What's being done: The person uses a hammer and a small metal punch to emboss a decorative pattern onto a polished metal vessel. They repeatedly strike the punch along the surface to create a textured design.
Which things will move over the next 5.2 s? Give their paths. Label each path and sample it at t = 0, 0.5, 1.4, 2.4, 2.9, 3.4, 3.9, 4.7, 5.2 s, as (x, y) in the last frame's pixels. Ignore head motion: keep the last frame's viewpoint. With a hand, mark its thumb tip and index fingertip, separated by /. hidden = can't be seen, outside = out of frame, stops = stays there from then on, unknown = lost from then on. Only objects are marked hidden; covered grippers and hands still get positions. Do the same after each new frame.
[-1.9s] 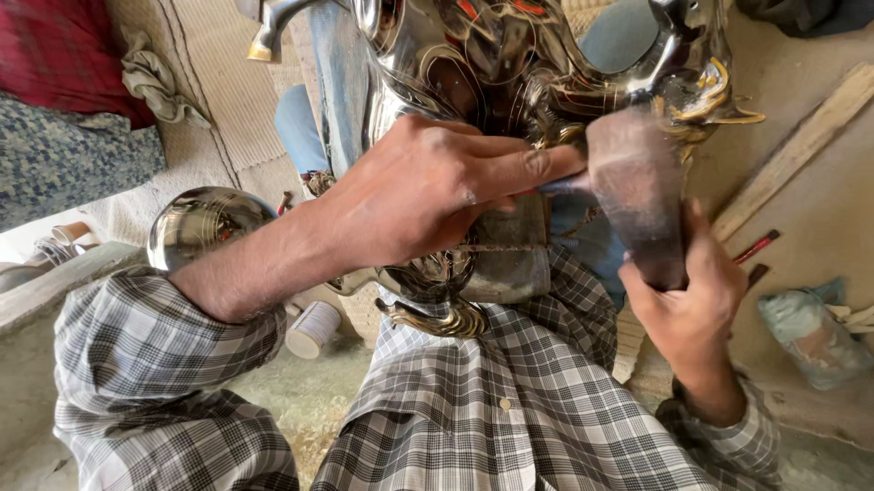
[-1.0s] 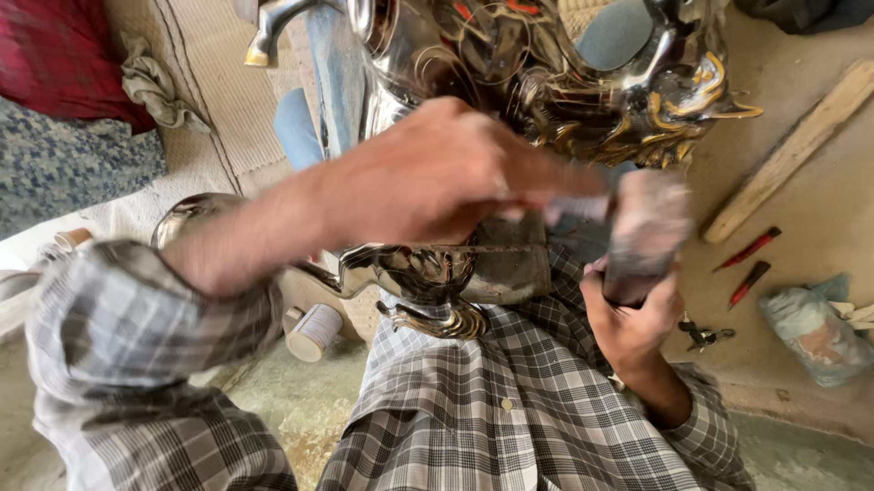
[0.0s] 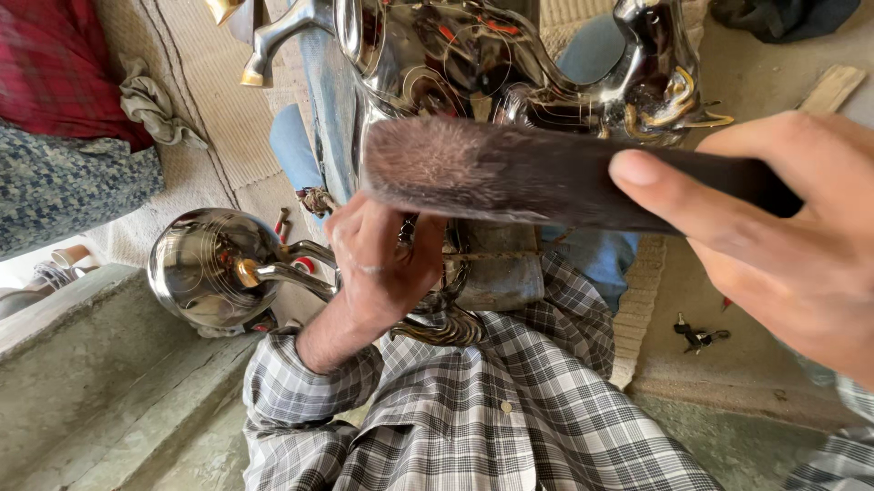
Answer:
dark wooden mallet: (567, 177) (556, 249) (566, 204) (674, 163) (778, 237) (708, 218) (750, 268) (734, 218) (683, 234)
metal punch with red band: hidden hidden hidden (481, 148) (522, 161) (555, 199) (464, 95) (434, 175) (541, 211)
left hand: (431, 201)/(425, 180) (448, 233)/(399, 192) (438, 211)/(401, 199) (475, 169)/(488, 126) (499, 181)/(542, 131) (510, 187)/(576, 177) (461, 126)/(471, 65) (453, 188)/(431, 146) (516, 210)/(577, 192)
right hand: (701, 210)/(644, 178) (700, 258)/(609, 242) (731, 211)/(643, 189) (698, 226)/(762, 160) (672, 245)/(801, 221) (617, 265)/(693, 220) (574, 387)/(642, 302) (621, 305)/(693, 256) (585, 273)/(672, 240)

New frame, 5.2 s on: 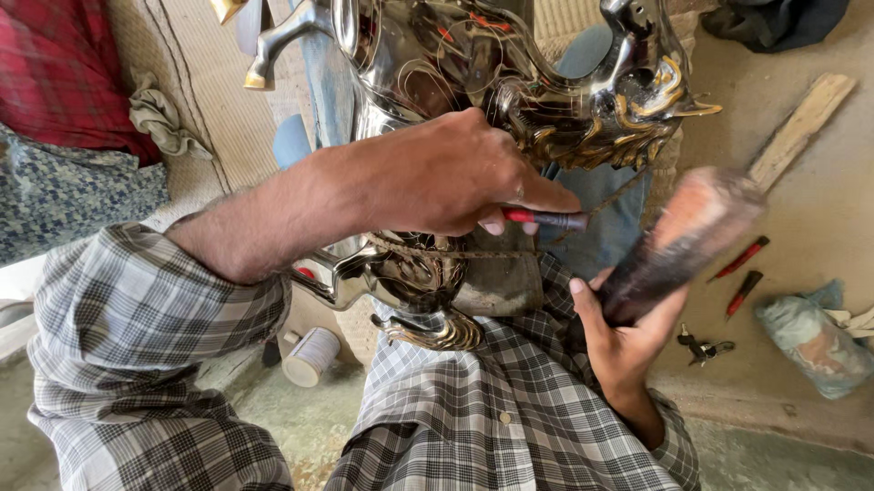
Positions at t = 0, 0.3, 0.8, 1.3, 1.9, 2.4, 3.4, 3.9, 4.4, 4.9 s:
dark wooden mallet: (676, 248) (643, 260) (619, 244) (621, 165) (634, 131) (633, 188) (624, 252) (657, 156) (547, 126) (547, 204)
metal punch with red band: (539, 218) (536, 235) (546, 218) (438, 185) (473, 175) (522, 185) (549, 234) (440, 179) (442, 189) (444, 190)
left hand: (515, 217)/(574, 201) (513, 240)/(579, 229) (512, 198)/(569, 194) (456, 192)/(429, 174) (469, 200)/(466, 156) (484, 185)/(538, 150) (498, 224)/(552, 210) (445, 192)/(433, 151) (444, 197)/(435, 178) (431, 222)/(415, 199)
right hand: (581, 285)/(666, 253) (582, 295)/(682, 280) (594, 289)/(669, 254) (674, 211)/(706, 192) (699, 231)/(689, 129) (654, 248)/(689, 187) (594, 289)/(639, 267) (680, 216)/(757, 169) (679, 200)/(617, 124) (696, 199)/(589, 159)

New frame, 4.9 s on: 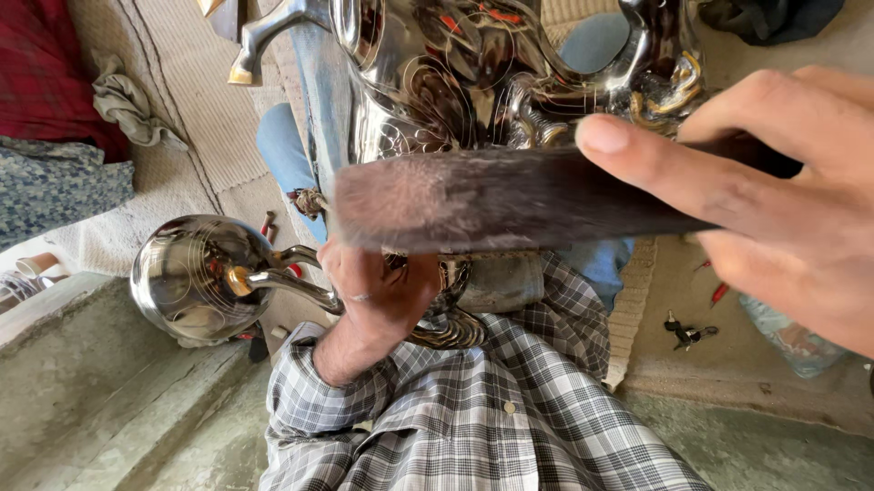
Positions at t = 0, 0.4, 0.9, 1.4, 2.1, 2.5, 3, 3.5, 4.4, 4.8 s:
dark wooden mallet: (546, 198) (552, 181) (740, 90) (578, 138) (532, 210) (705, 365) (728, 242) (762, 318) (731, 159) (754, 146)
metal punch with red band: (438, 185) (440, 185) (442, 186) (442, 193) (385, 229) (394, 248) (482, 208) (495, 205) (489, 205) (481, 201)
polished metal horse statue: (426, 112) (426, 112) (426, 112) (426, 112) (444, 151) (412, 153) stops
left hand: (422, 217)/(406, 194) (423, 212)/(395, 190) (447, 197)/(445, 173) (441, 203)/(436, 181) (356, 255)/(378, 217) (384, 240)/(390, 235) (475, 226)/(487, 176) (483, 236)/(504, 172) (458, 224)/(481, 185) (447, 211)/(461, 191)
right hand: (697, 188)/(594, 152) (711, 202)/(604, 161) (725, 165)/(660, 107) (699, 190)/(652, 107) (530, 300)/(536, 232) (562, 301)/(619, 293) (605, 292)/(687, 246) (696, 305)/(870, 302) (670, 245)/(735, 177) (709, 232)/(713, 196)

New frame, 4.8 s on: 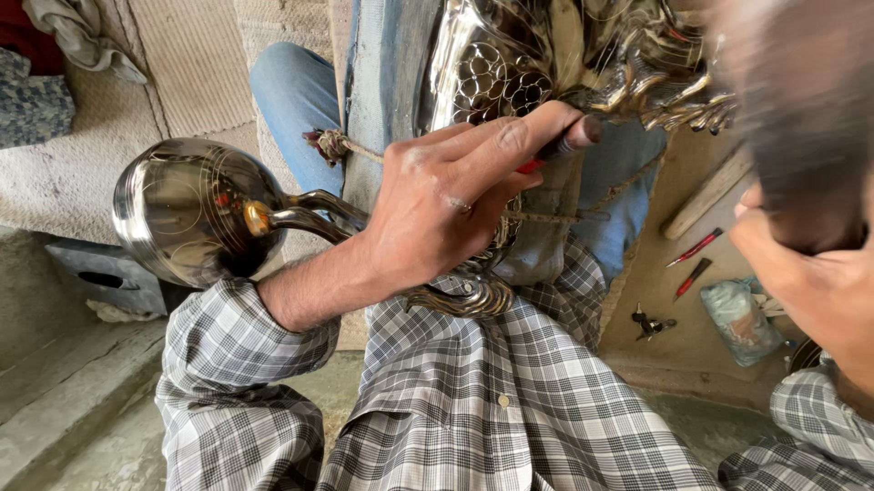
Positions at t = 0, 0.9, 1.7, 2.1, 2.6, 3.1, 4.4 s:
dark wooden mallet: (808, 130) (711, 277) (717, 249) (701, 204) (710, 168) (851, 235) (826, 244)
metal punch with red band: (560, 145) (586, 227) (593, 217) (594, 196) (579, 179) (520, 158) (559, 163)
left hand: (502, 159)/(557, 123) (527, 214)/(627, 204) (549, 219)/(642, 196) (521, 185)/(628, 163) (511, 176)/(579, 153) (498, 161)/(522, 125) (493, 155)/(560, 135)
right hand: (741, 213)/(765, 173) (672, 248)/(747, 265) (689, 267)/(825, 266) (699, 246)/(803, 209) (729, 215)/(800, 169) (842, 184)/(833, 215) (784, 228)/(807, 223)

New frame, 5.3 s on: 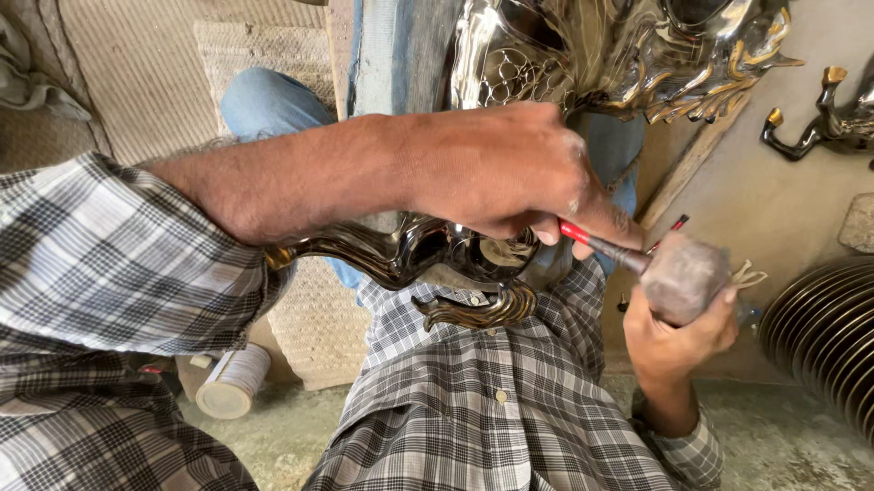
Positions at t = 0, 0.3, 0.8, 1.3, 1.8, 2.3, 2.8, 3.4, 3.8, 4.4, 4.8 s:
dark wooden mallet: (681, 280) (733, 279) (744, 344) (711, 227) (750, 214) (793, 199) (791, 181) (771, 239) (745, 338) (720, 338) (673, 318)
metal punch with red band: (598, 244) (599, 230) (588, 245) (574, 206) (538, 182) (524, 178) (321, 25) (324, 142) (545, 250) (558, 267) (567, 279)
left hand: (555, 237)/(651, 223) (548, 234)/(654, 220) (534, 237)/(634, 241) (492, 201)/(613, 169) (506, 179)/(536, 152) (497, 182)/(505, 156) (334, 66)/(325, 11) (325, 164)/(328, 142) (491, 222)/(566, 231) (510, 236)/(603, 248) (520, 259)/(621, 278)
right hand: (654, 279)/(724, 282) (654, 282)/(766, 286) (660, 277)/(699, 276) (739, 267)/(776, 243) (802, 286)/(825, 256) (800, 264)/(804, 201) (754, 227)/(832, 191) (655, 270)/(759, 233) (651, 323)/(800, 329) (675, 333)/(779, 377) (645, 319)/(735, 353)

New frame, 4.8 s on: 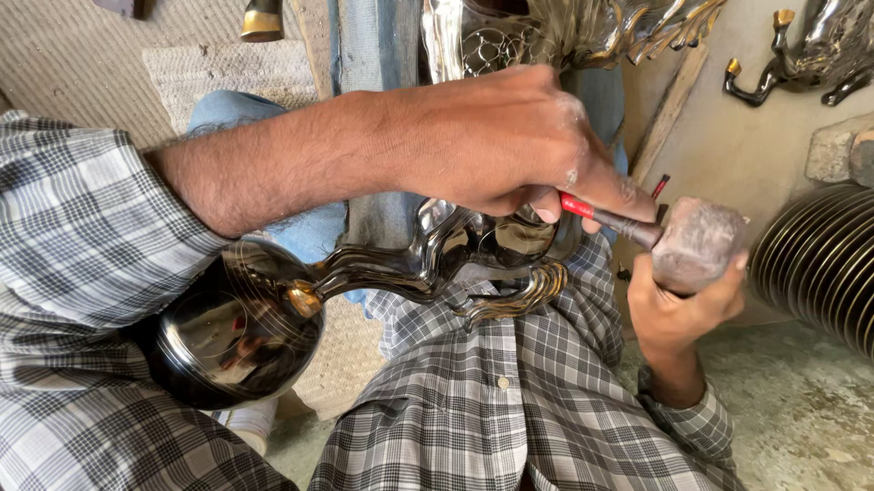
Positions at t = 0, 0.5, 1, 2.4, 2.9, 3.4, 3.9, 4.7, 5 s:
dark wooden mallet: (696, 245) (731, 246) (705, 282) hidden (845, 132) outside (816, 300) (691, 269) (820, 282)
metal punch with red band: (608, 220) (614, 201) (596, 232) (541, 161) (528, 149) (566, 155) (591, 215) (589, 223) (596, 203)
left hand: (553, 212)/(664, 204) (566, 209)/(673, 185) (553, 225)/(645, 229) (533, 186)/(536, 135) (527, 178)/(516, 120) (534, 160)/(570, 111) (519, 191)/(628, 192) (528, 197)/(623, 213) (553, 201)/(642, 200)
right hand: (665, 255)/(767, 261) (652, 247)/(764, 243) (674, 247)/(715, 246) (859, 198)/outside outside outside (738, 213)/(773, 212) (680, 206)/(728, 237) (732, 204)/(771, 217)

